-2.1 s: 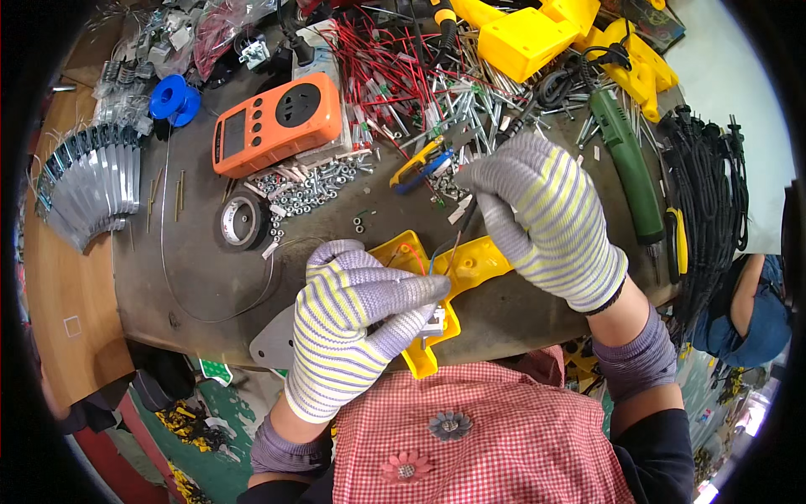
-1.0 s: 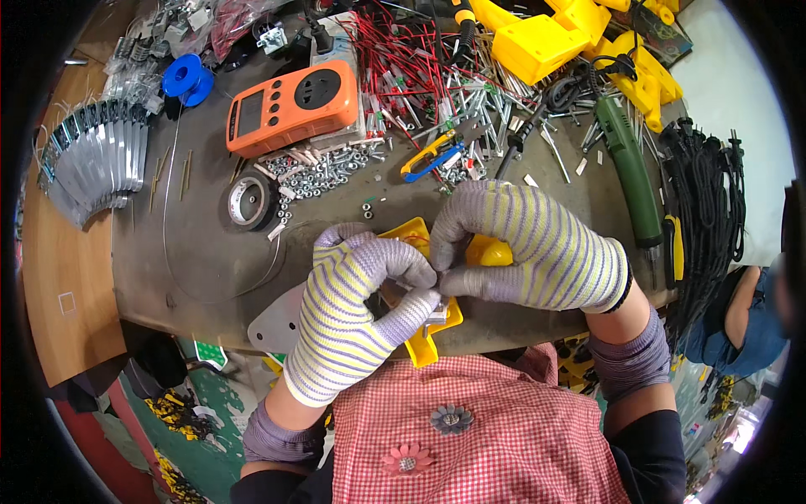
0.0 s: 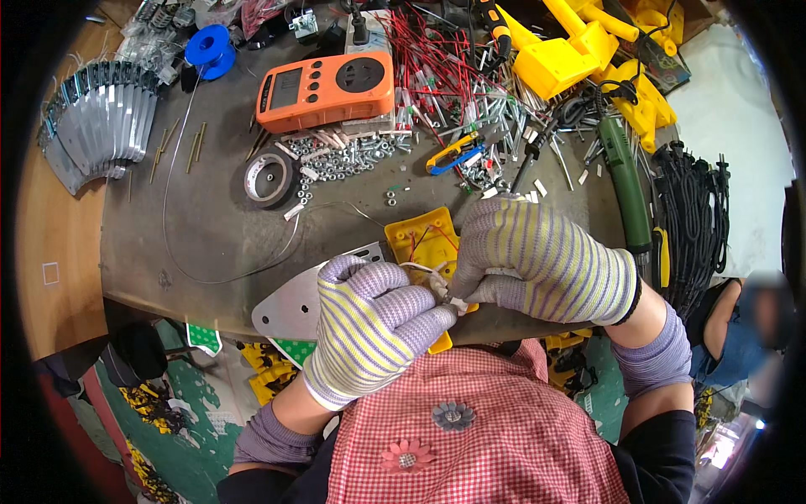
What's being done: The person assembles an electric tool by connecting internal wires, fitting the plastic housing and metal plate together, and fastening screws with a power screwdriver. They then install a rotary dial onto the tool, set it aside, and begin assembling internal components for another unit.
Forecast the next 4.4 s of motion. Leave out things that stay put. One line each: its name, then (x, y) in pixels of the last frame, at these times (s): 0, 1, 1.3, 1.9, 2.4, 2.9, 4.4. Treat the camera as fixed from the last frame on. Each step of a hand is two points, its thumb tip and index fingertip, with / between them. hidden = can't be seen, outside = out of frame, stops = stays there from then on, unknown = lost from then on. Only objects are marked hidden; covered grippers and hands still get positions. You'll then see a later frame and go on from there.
yellow plastic tool housing: (428, 249) (451, 252) (451, 246) (447, 253) (444, 250) (446, 253) (434, 258)
white wired thermostat block: (453, 300) (442, 300) (438, 302) (432, 306) (429, 301) (434, 303) (442, 303)
left hand: (433, 327)/(450, 314) (409, 290)/(420, 273) (403, 285)/(424, 283) (401, 290)/(407, 282) (401, 291)/(403, 278) (405, 294)/(412, 279) (417, 285)/(403, 242)
right hand: (475, 301)/(465, 286) (442, 321)/(454, 295) (443, 321)/(440, 304) (439, 325)/(432, 306) (440, 322)/(434, 307) (439, 316)/(433, 306) (538, 155)/(541, 128)

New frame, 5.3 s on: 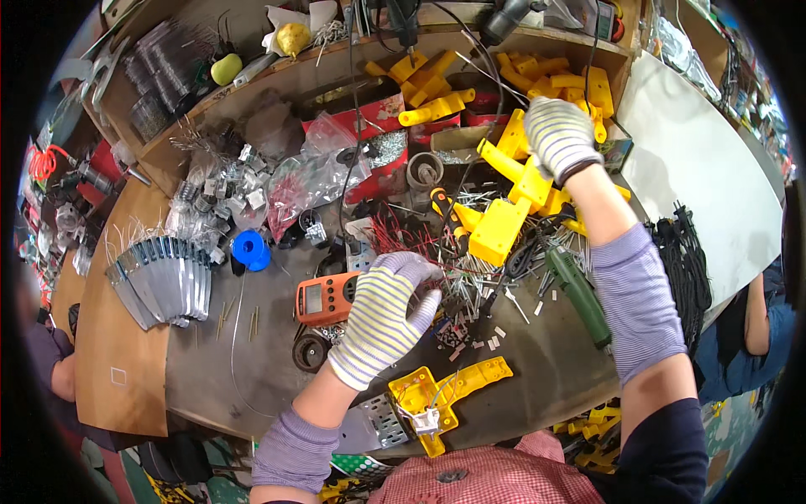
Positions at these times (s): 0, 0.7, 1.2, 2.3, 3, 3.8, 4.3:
perforated metal plate: (368, 426) (368, 426) (368, 426) (368, 426) (368, 426) (341, 430) (326, 431)
pair of white thermostats with metal probes: hidden (503, 314) (264, 331) stops
left hand: (431, 293)/(436, 274) (527, 364)/(498, 281) (261, 320)/(257, 316) (432, 446)/(436, 433) (425, 440)/(421, 422) (425, 422)/(422, 405) (408, 436)/(408, 421)
right hand: (550, 141)/(552, 132) (490, 246)/(504, 248) (403, 345)/(387, 305) (430, 409)/(427, 400) (467, 427)/(466, 403) (452, 437)/(454, 424) (474, 390)/(462, 386)

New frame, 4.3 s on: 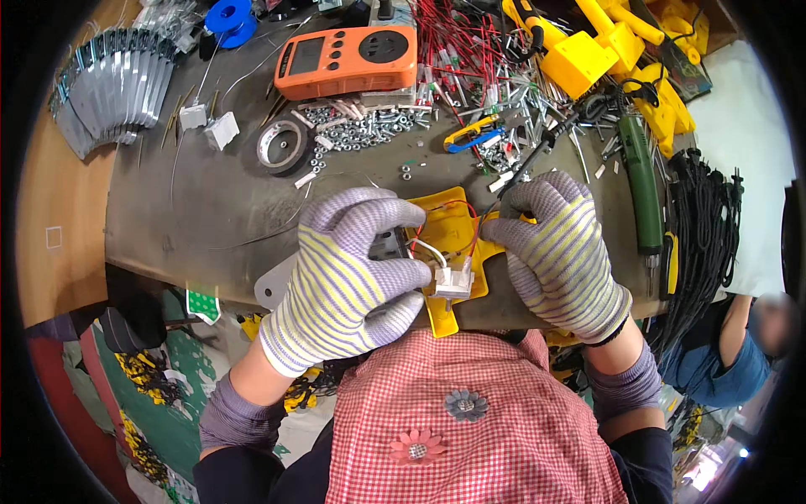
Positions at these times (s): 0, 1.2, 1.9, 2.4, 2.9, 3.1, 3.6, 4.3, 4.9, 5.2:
yellow plastic tool housing: (456, 246) (432, 234) (437, 223) (446, 233) (439, 218) (440, 220) (445, 228) (431, 223) (448, 286) (452, 291)
perforated metal plate: (280, 282) (274, 286) (277, 283) (279, 286) (278, 288) (278, 286) (278, 286) (274, 289) (400, 316) (403, 318)
white wired thermostat block: (452, 282) (447, 277) (459, 289) (474, 271) (457, 280) (458, 280) (469, 281) (458, 266) (461, 295) (461, 288)
left hand: (402, 300)/(406, 275) (422, 293)/(415, 241) (418, 295)/(418, 253) (423, 302)/(426, 250) (423, 303)/(427, 256) (423, 302)/(428, 257) (421, 305)/(422, 256) (418, 302)/(415, 247) (403, 350)/(398, 247) (406, 350)/(400, 251)
right hand: (507, 246)/(495, 235) (464, 302)/(451, 254) (468, 311)/(461, 272) (463, 289)/(473, 263) (475, 318)/(466, 277) (472, 320)/(458, 283) (468, 312)/(448, 286) (463, 284)/(441, 241) (476, 318)/(480, 300) (472, 315)/(477, 301)

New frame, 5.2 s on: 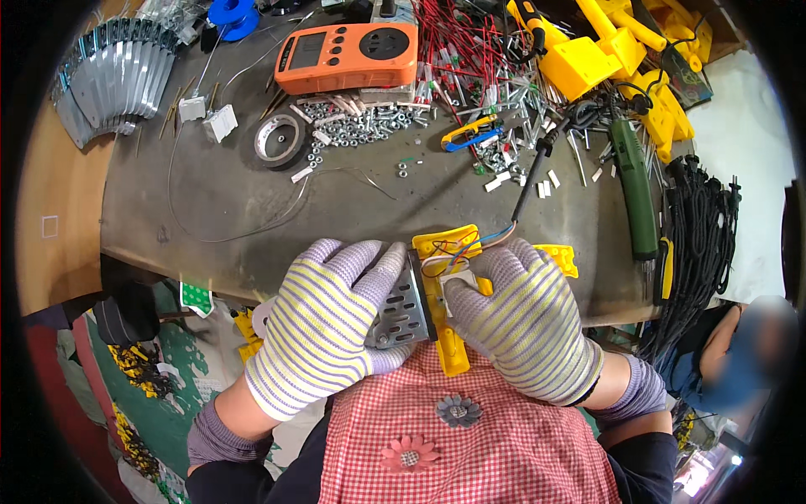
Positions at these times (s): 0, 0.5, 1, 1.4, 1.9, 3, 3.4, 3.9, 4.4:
yellow plastic tool housing: (447, 290) (454, 297) (461, 254) (474, 243) (484, 253) (490, 252) (493, 249) (496, 249) (499, 249)
perforated metal plate: (397, 315) (380, 304) (324, 278) (455, 214) (389, 299) (403, 305) (406, 304) stops
white wired thermostat block: (456, 287) (454, 278) (442, 276) hidden hidden hidden hidden hidden hidden
green power screwdriver: (633, 189) (633, 189) (633, 189) (631, 171) (712, 223) (708, 280) (707, 291) (694, 384) (648, 383)
left hand: (399, 348)/(396, 248) (394, 343)/(382, 240) (426, 332)/(463, 300) (439, 277)/(443, 172) (464, 258)/(454, 179) (471, 248)/(456, 171) (482, 249)/(465, 170) unknown
right hand: (466, 314)/(472, 301) (476, 333)/(469, 281) (472, 334)/(471, 309) (630, 203)/(656, 172) (753, 253)/(725, 149) (730, 371)/(762, 199) (726, 382)/(762, 201) (678, 472)/(752, 368) (674, 441)/(695, 369)

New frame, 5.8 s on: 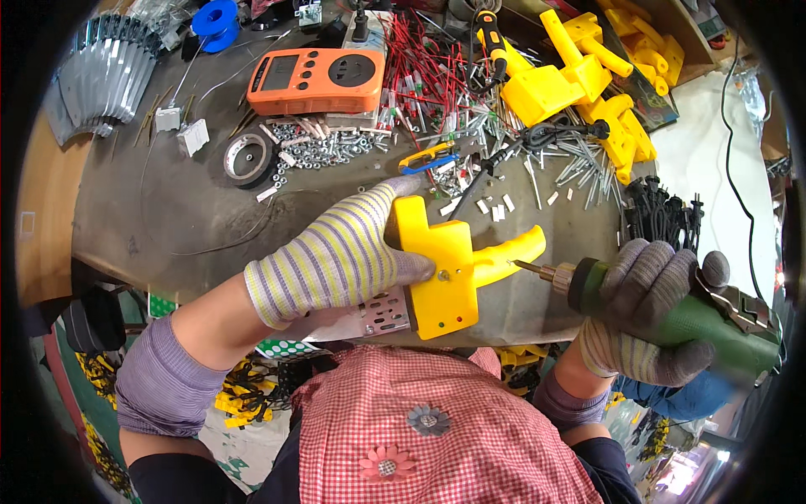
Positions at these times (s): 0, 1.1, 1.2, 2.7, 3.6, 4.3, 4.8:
yellow plastic tool housing: (447, 272) (450, 268) (447, 270) (456, 275) (465, 273) (465, 273) (438, 266)
perforated metal plate: (363, 319) (361, 318) (359, 322) (370, 321) (276, 307) (276, 307) (257, 312)
green power screwdriver: (667, 315) (601, 401) (601, 404) (687, 337) (672, 324) (658, 339) (657, 306)
left hand: (422, 269)/(415, 186) (440, 271)/(421, 186) (438, 272)/(419, 187) (439, 274)/(434, 205) (450, 276)/(468, 216) (445, 288)/(449, 264) (421, 319)/(399, 227)
right hand: (710, 367)/(716, 236) (571, 483)/(635, 430) (574, 484)/(636, 432) (716, 420)/(752, 255) (708, 408)/(752, 285) (697, 433)/(739, 320) (690, 412)/(702, 242)

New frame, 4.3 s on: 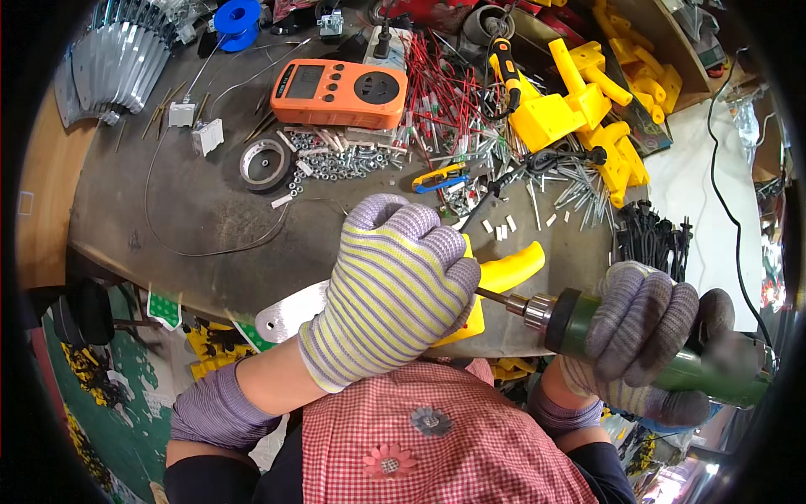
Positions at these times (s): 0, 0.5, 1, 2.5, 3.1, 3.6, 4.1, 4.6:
yellow plastic tool housing: (476, 290) (449, 280) (446, 280) (451, 280) (445, 279) (425, 270) (448, 273) (448, 273)
perforated metal plate: (290, 315) (270, 318) (393, 313) (402, 314) (386, 300) (321, 270) (265, 300) (265, 300)
white wired thermostat block: hidden hidden hidden hidden hidden (408, 270) (423, 283) hidden
black power cord: (496, 184) (496, 184) (496, 184) (496, 184) (496, 184) (496, 184) (533, 243) (530, 266)
green power screwdriver: (649, 345) (648, 316) (642, 297) (646, 299) (690, 244) (600, 202) (617, 226) (617, 226)
left hand: (452, 300)/(458, 278) (427, 330)/(412, 241) (424, 355)/(393, 251) (423, 349)/(401, 253) (398, 335)/(387, 247) (342, 318)/(371, 298) (421, 324)/(429, 253) (434, 311)/(454, 290)
right hand: (688, 424)/(720, 324) (680, 404)/(686, 260) (670, 400)/(640, 222) (572, 297)/(572, 278) (728, 252)/(689, 186) (583, 212)/(596, 187) (535, 254)/(541, 232) (536, 275)/(537, 263)

